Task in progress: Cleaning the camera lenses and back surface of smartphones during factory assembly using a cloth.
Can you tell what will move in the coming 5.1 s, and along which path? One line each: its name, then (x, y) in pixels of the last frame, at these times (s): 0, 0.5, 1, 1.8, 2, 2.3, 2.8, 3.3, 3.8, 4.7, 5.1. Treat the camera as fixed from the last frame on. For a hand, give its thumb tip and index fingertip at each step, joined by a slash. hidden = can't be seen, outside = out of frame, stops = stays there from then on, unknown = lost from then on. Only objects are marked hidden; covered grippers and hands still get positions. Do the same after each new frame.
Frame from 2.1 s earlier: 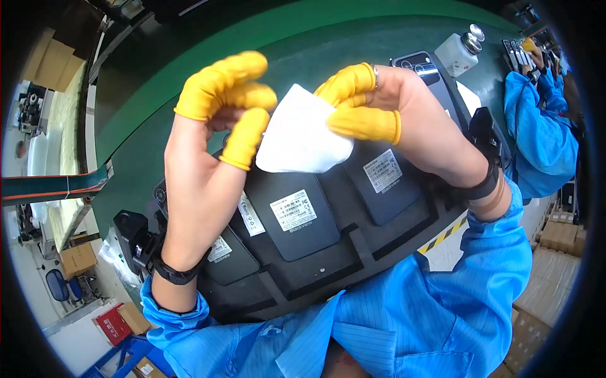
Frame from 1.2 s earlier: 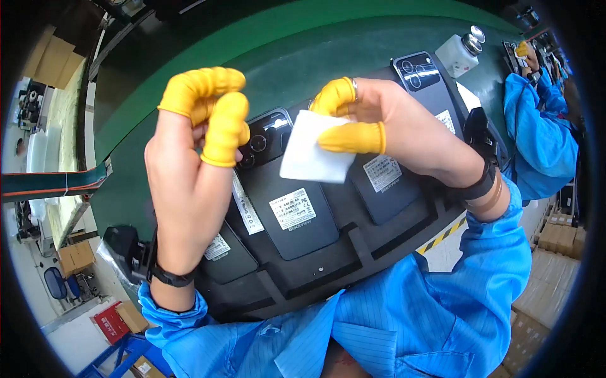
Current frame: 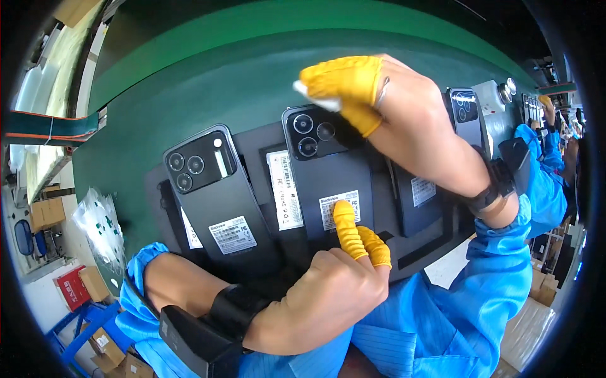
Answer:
white cleaning cloth: (318, 96) (291, 117) (325, 163) (306, 186) (295, 94) (309, 159) (317, 112) (311, 111) (298, 121) (364, 94) (380, 102)
right hand: (340, 110)/(319, 86) (334, 164)/(321, 148) (358, 164)/(334, 150) (340, 200)/(322, 189) (335, 116)/(318, 96) (364, 180)/(364, 175) (364, 137)/(348, 123) (355, 137)/(330, 123) (340, 139)/(319, 133) (392, 100)/(374, 83) (400, 103)/(388, 92)

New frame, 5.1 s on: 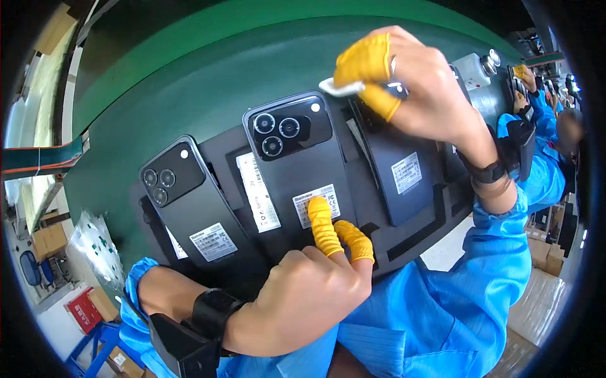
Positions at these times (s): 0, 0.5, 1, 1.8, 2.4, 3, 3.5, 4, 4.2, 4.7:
white cleaning cloth: (341, 88) (296, 137) (328, 134) (298, 95) (246, 97) (263, 100) (284, 87) (277, 114) (316, 108) (293, 106)
left hand: (339, 262)/(336, 237) (336, 267)/(330, 242) (333, 270)/(326, 245) (332, 267)/(328, 241) (329, 265)/(334, 238) (335, 264)/(341, 237) (332, 269)/(339, 239) stops
right hand: (364, 85)/(346, 76) (338, 177)/(314, 162) (371, 135)/(347, 123) (336, 108)/(307, 85) (312, 99)/(263, 89) (295, 95)/(260, 90) (307, 84)/(285, 69) (340, 144)/(315, 131) (360, 127)/(338, 116) (331, 129)/(310, 109)

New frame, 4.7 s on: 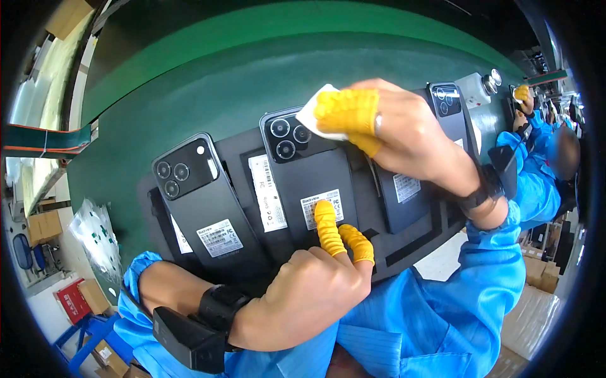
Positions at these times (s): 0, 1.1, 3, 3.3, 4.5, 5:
white cleaning cloth: (316, 112) (291, 120) (347, 171) (316, 113) (319, 104) (294, 105)
right hand: (347, 137)/(332, 117) (323, 165)/(307, 152) (372, 176)/(360, 167) (345, 122)/(333, 107) (351, 108)/(331, 98) (329, 114)/(311, 105)

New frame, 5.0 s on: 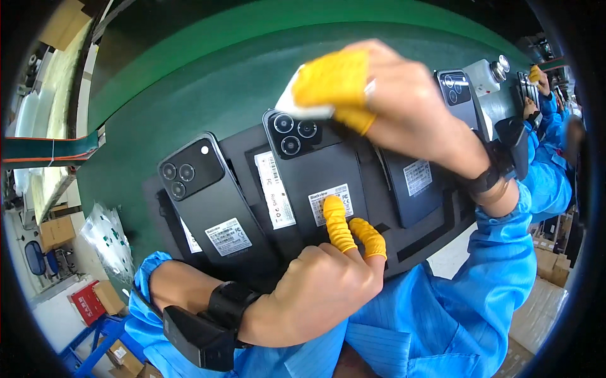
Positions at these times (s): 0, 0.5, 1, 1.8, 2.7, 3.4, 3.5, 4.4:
white cleaning cloth: (297, 99) (295, 113) (312, 116) (266, 106) (282, 125) (307, 97) (339, 93) (282, 97)
right hand: (335, 107)/(315, 98) (343, 153)/(318, 135) (351, 118)/(324, 108) (308, 118)/(284, 108) (319, 178)/(309, 163) (341, 108)/(322, 106) (363, 89)/(342, 85) (309, 138)/(293, 122)

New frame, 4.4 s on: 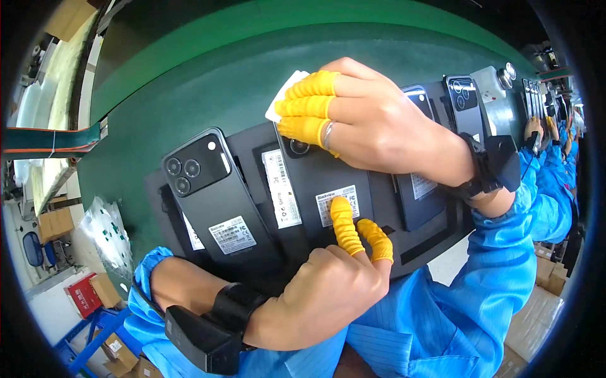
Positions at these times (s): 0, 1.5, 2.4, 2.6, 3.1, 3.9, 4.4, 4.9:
white cleaning cloth: (284, 96) (307, 103) (312, 99) (307, 96) (277, 90) (281, 110) (354, 83) (351, 127)
right hand: (312, 140)/(296, 123) (345, 140)/(319, 128) (348, 156)/(324, 138) (338, 150)/(310, 133) (314, 139)/(272, 127) (323, 138)/(295, 123) (387, 101)/(359, 80) (393, 155)/(381, 143)

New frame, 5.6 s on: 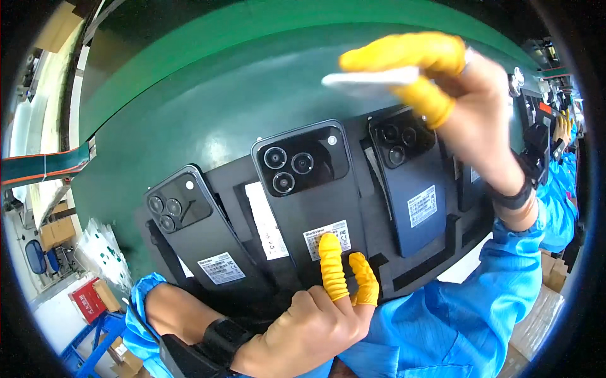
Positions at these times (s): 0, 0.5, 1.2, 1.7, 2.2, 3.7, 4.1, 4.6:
white cleaning cloth: (369, 79) (331, 131) (367, 149) (351, 185) (303, 87) (547, 99) (517, 79) (529, 60)
left hand: (335, 294)/(354, 267) (341, 289)/(356, 264) (344, 287)/(355, 257) (348, 287)/(356, 256) (293, 293)/(277, 280) (265, 291)/(244, 283) (273, 284)/(252, 272) (267, 289)/(247, 275)
right hand: (388, 89)/(368, 55) (380, 168)/(362, 160) (404, 179)/(400, 174) (378, 224)/(358, 211) (353, 98)/(318, 64) (557, 110)/(558, 89) (524, 85)/(527, 76) (538, 67)/(532, 47)

